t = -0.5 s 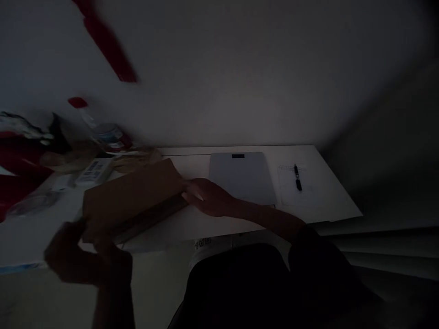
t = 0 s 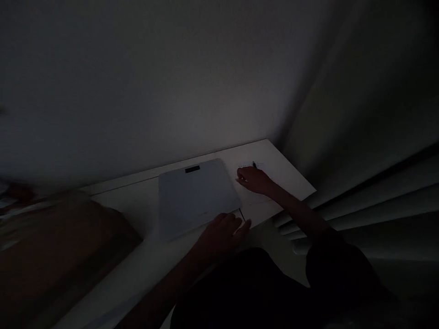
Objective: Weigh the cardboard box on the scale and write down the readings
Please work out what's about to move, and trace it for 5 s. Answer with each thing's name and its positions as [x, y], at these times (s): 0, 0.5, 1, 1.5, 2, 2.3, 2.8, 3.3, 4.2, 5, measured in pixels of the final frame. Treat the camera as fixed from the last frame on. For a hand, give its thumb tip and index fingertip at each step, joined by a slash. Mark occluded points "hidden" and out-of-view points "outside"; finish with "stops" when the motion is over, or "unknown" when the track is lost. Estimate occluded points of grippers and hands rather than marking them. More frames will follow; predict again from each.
black pen: [255, 166] [258, 176] [259, 165] [274, 158] [271, 158] [271, 157] [271, 158] [274, 158] [259, 175] [259, 175]
left hand: [236, 228]/[248, 222] [263, 213]/[268, 212] [260, 216]/[267, 213] [261, 214]/[268, 212] [261, 212]/[269, 209] [261, 212]/[270, 209] [261, 211]/[269, 208] [261, 213]/[269, 209] [261, 213]/[269, 208] [212, 236]/[223, 222]
right hand: [237, 179]/[240, 180] [251, 170]/[254, 167] [259, 158]/[256, 158] [258, 157]/[260, 162] [255, 159]/[262, 164] [255, 159]/[262, 164] [256, 158]/[262, 164] [257, 157]/[262, 163] [259, 169]/[255, 166] [264, 163]/[259, 161]

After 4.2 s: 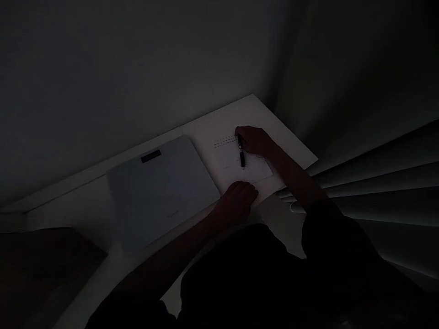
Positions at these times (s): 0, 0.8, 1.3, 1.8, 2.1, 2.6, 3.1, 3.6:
brown cardboard box: [38, 272] [38, 272] [38, 272] outside outside outside outside [83, 203]
left hand: [247, 200]/[257, 193] [182, 246]/[187, 235] unknown
right hand: [243, 142]/[237, 139] [248, 132]/[241, 131] [147, 170]/[145, 162] [9, 269]/[64, 224] outside/[27, 252] outside/[29, 257] outside/[27, 226] [136, 179]/[146, 160]

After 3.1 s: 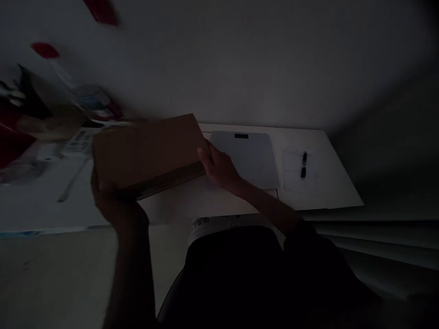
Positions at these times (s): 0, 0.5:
brown cardboard box: [151, 157] [220, 142]
right hand: [196, 148]/[196, 137] [271, 143]/[262, 137]

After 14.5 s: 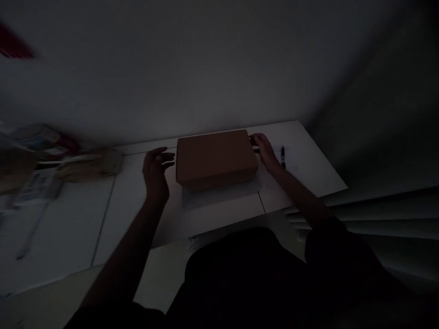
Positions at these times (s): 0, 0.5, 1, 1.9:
brown cardboard box: [216, 159] [216, 160] [215, 159] [206, 156]
right hand: [253, 134]/[251, 138] [250, 156]/[244, 142] [250, 157]/[244, 141] [243, 150]/[236, 135]

